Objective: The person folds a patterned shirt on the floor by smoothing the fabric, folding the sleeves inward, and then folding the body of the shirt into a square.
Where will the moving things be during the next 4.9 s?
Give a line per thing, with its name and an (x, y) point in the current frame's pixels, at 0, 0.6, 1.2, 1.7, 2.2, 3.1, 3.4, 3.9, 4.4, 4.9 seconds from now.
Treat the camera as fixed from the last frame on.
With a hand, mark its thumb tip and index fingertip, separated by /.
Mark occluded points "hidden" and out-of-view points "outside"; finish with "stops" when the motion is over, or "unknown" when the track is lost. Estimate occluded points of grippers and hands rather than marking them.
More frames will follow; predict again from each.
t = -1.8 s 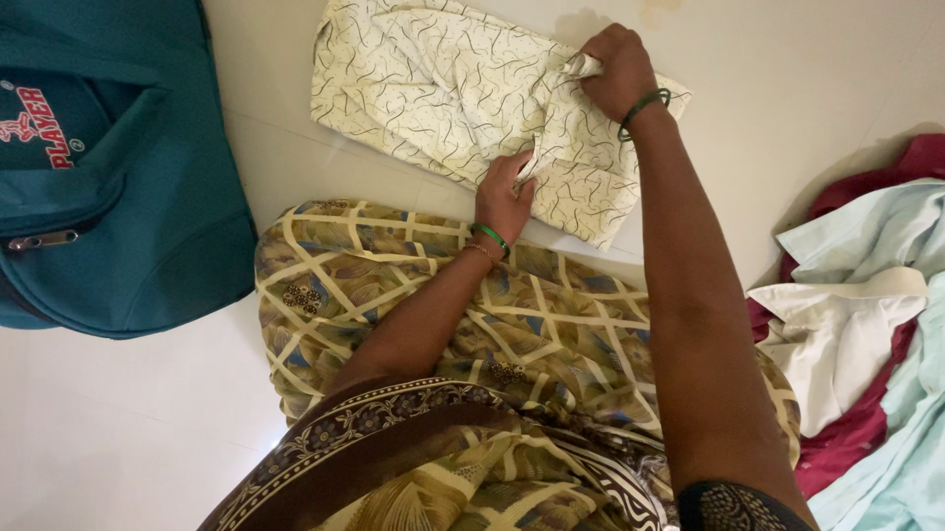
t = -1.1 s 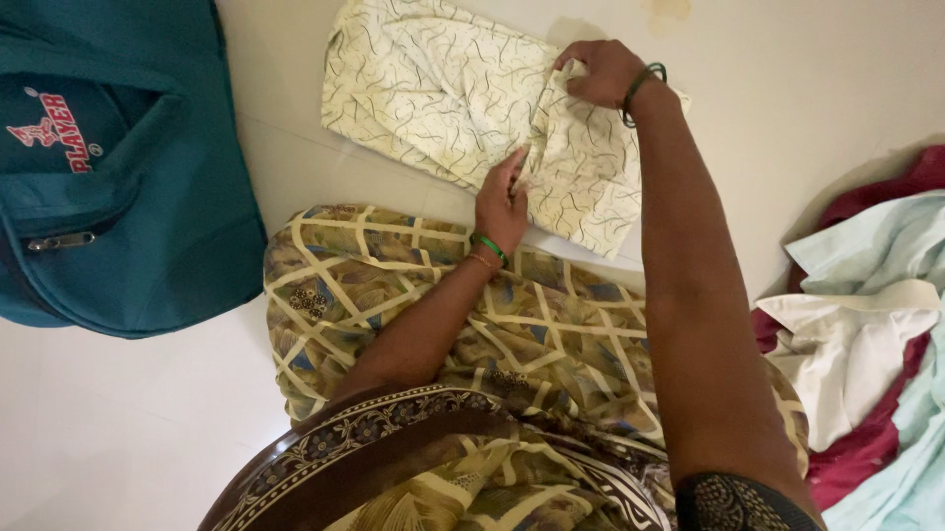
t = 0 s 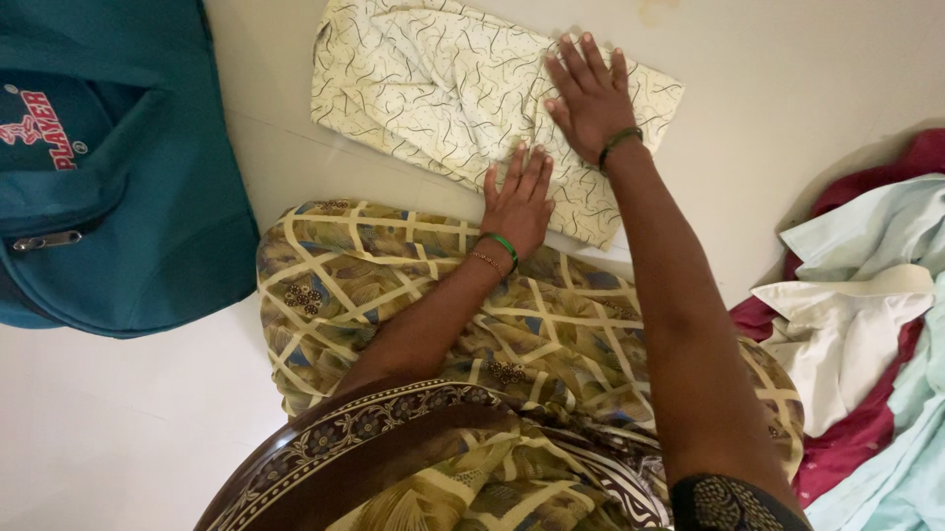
cream patterned shirt: (495, 109) (495, 109) (495, 109) (495, 109) (490, 113) (483, 114) (485, 112) (485, 112) (490, 119) (546, 139)
left hand: (550, 203)/(549, 157) (538, 148)/(530, 105) (535, 135)/(538, 89) (537, 129)/(541, 81) (535, 152)/(536, 96) (521, 159)/(526, 122) (554, 175)/(570, 132) (542, 168)/(548, 121) (544, 167)/(551, 122) (593, 189)/(599, 145)
right hand: (550, 98)/(551, 55) (613, 134)/(610, 120) (656, 172)/(655, 161) (567, 193)/(575, 162) (556, 190)/(557, 177) (546, 152)/(548, 144) (588, 130)/(601, 96) (598, 140)/(635, 98) (616, 172)/(636, 178) (687, 183)/(702, 191)

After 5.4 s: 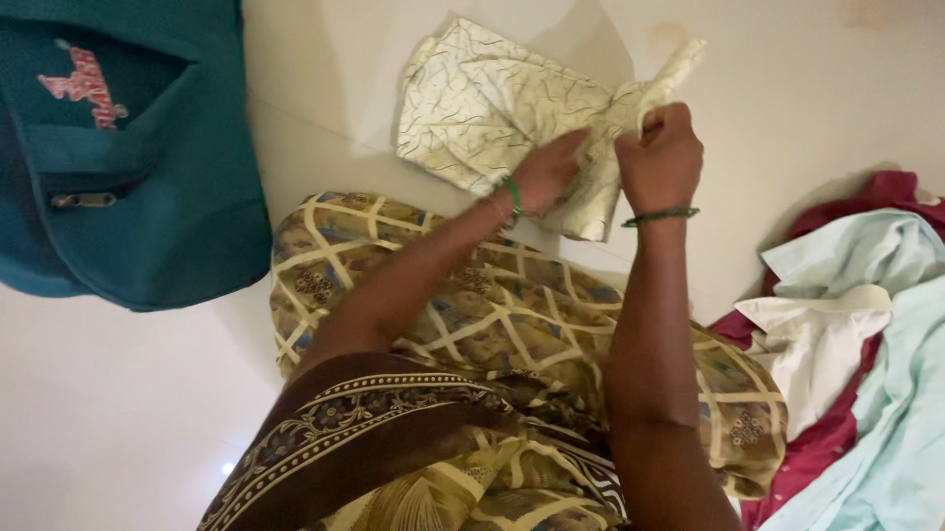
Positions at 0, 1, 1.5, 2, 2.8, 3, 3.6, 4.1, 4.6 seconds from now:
cream patterned shirt: (534, 130) (512, 111) (492, 103) stops
left hand: (586, 160)/(589, 123) (489, 119)/(500, 49) (443, 106)/(454, 43) (475, 90)/(471, 38) (474, 100)/(458, 45) (475, 100)/(459, 45) (471, 98)/(456, 45) (472, 94)/(450, 38) (443, 71)/(430, 65)
right hand: (631, 138)/(648, 131) (565, 177)/(567, 166) (521, 187)/(557, 138) (532, 152)/(550, 118) (510, 104)/(543, 64) (509, 103)/(543, 64) (496, 149)/(520, 104) (549, 132)/(590, 105) (537, 125)/(548, 120)

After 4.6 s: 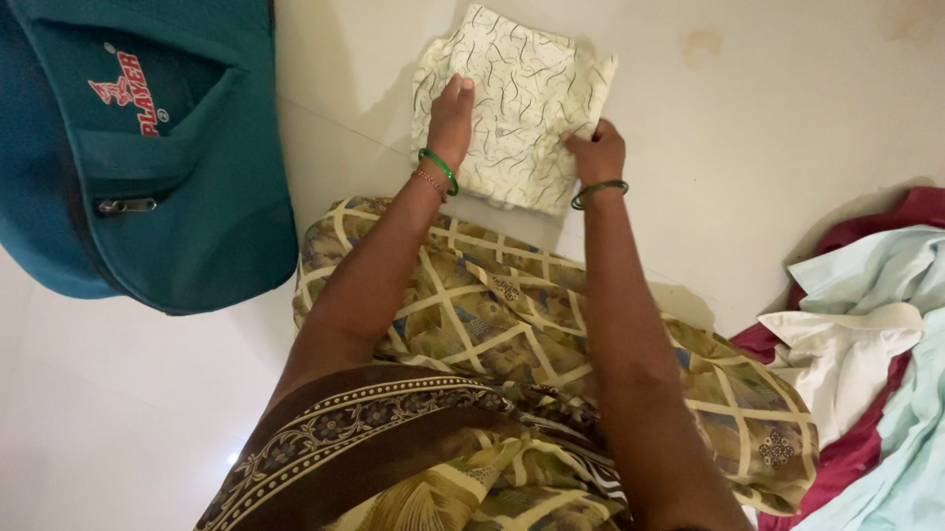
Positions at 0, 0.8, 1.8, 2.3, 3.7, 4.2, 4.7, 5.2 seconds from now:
cream patterned shirt: (514, 109) (591, 165) (583, 156) (582, 155) (580, 161) (587, 164) (583, 160) (587, 147)
left hand: (472, 79)/(457, 72) (543, 132)/(547, 111) (519, 169)/(505, 157) (496, 164)/(495, 155) (515, 156)/(498, 175) (527, 124)/(513, 122) (533, 99)/(523, 111) (538, 75)/(521, 100)
right hand: (563, 134)/(575, 129) (565, 259)/(554, 235) (641, 190)/(646, 193) (643, 196)/(646, 193) (624, 194)/(627, 209) (661, 167)/(654, 177) (658, 139)/(652, 153) (664, 117)/(653, 132)

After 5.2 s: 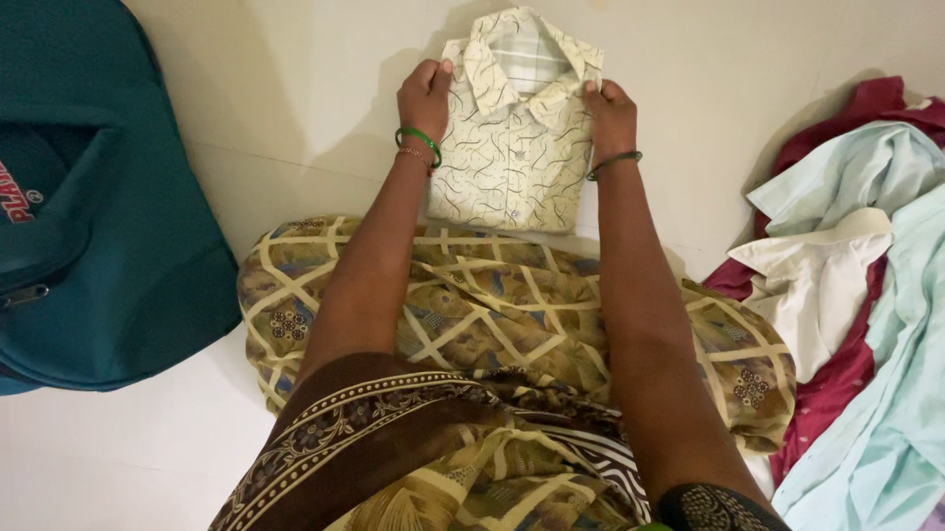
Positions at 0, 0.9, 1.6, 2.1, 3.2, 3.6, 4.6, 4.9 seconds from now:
cream patterned shirt: (517, 122) (519, 138) (515, 136) (514, 140) (510, 132) (506, 123) (498, 139) (507, 139)
left hand: (451, 59)/(442, 88) (447, 153)/(435, 142) (449, 156)/(443, 163) (448, 160)/(448, 167) (444, 163)/(438, 174) (441, 169)/(439, 175) (427, 57)/(422, 52) (445, 69)/(435, 74)
right hand: (588, 78)/(582, 95) (579, 161)/(586, 161) (569, 166)/(573, 177) (570, 168)/(567, 184) (463, 55)/(463, 57) (457, 49)/(449, 53) (455, 202)/(452, 163) (450, 207)/(445, 163)

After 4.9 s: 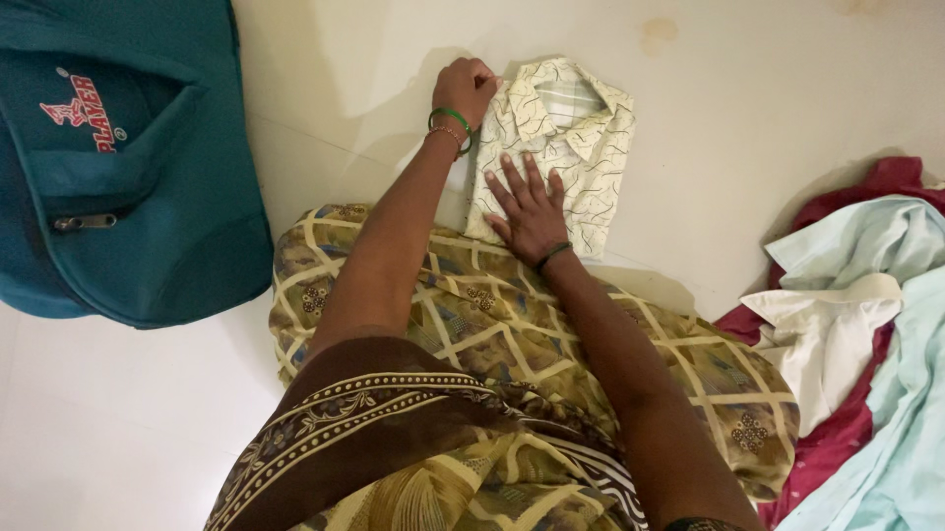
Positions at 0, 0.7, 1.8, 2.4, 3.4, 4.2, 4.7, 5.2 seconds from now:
left hand: (501, 82)/(490, 86) (495, 64)/(485, 70) (539, 197)/(532, 147) (554, 260)/(579, 224) (546, 218)/(555, 177) (528, 190)/(513, 143) (522, 191)/(507, 145) (526, 216)/(516, 166)
right hand: (488, 216)/(490, 173) (486, 217)/(489, 172) (578, 171)/(614, 145) (607, 105)/(612, 104) (585, 140)/(612, 104) (553, 189)/(594, 154) (550, 197)/(590, 161) (549, 215)/(590, 179)

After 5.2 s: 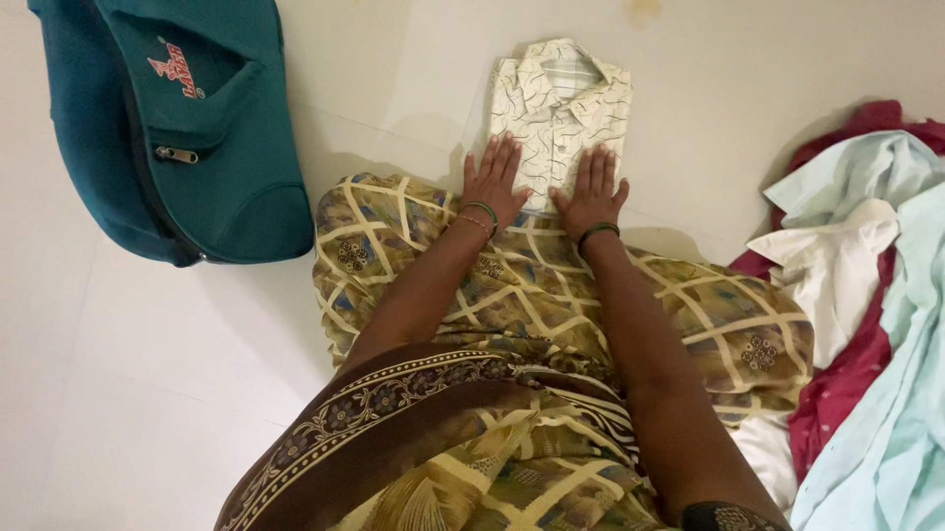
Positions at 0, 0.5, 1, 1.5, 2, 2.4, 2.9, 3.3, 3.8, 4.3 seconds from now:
left hand: (529, 190)/(517, 141) (518, 201)/(513, 155) (492, 169)/(471, 139) (489, 182)/(482, 170) (486, 183)/(480, 174) (482, 182)/(476, 174) (480, 180)/(475, 173) (489, 179)/(475, 168) (490, 182)/(478, 175) (495, 155)/(477, 140)
right hand: (551, 188)/(589, 151) (561, 190)/(600, 157) (616, 175)/(624, 166) (604, 168)/(613, 161) (603, 165)/(607, 166) (607, 163)/(608, 168) (611, 179)/(611, 185) (612, 168)/(615, 181) (613, 181)/(619, 185) (603, 168)/(611, 176)

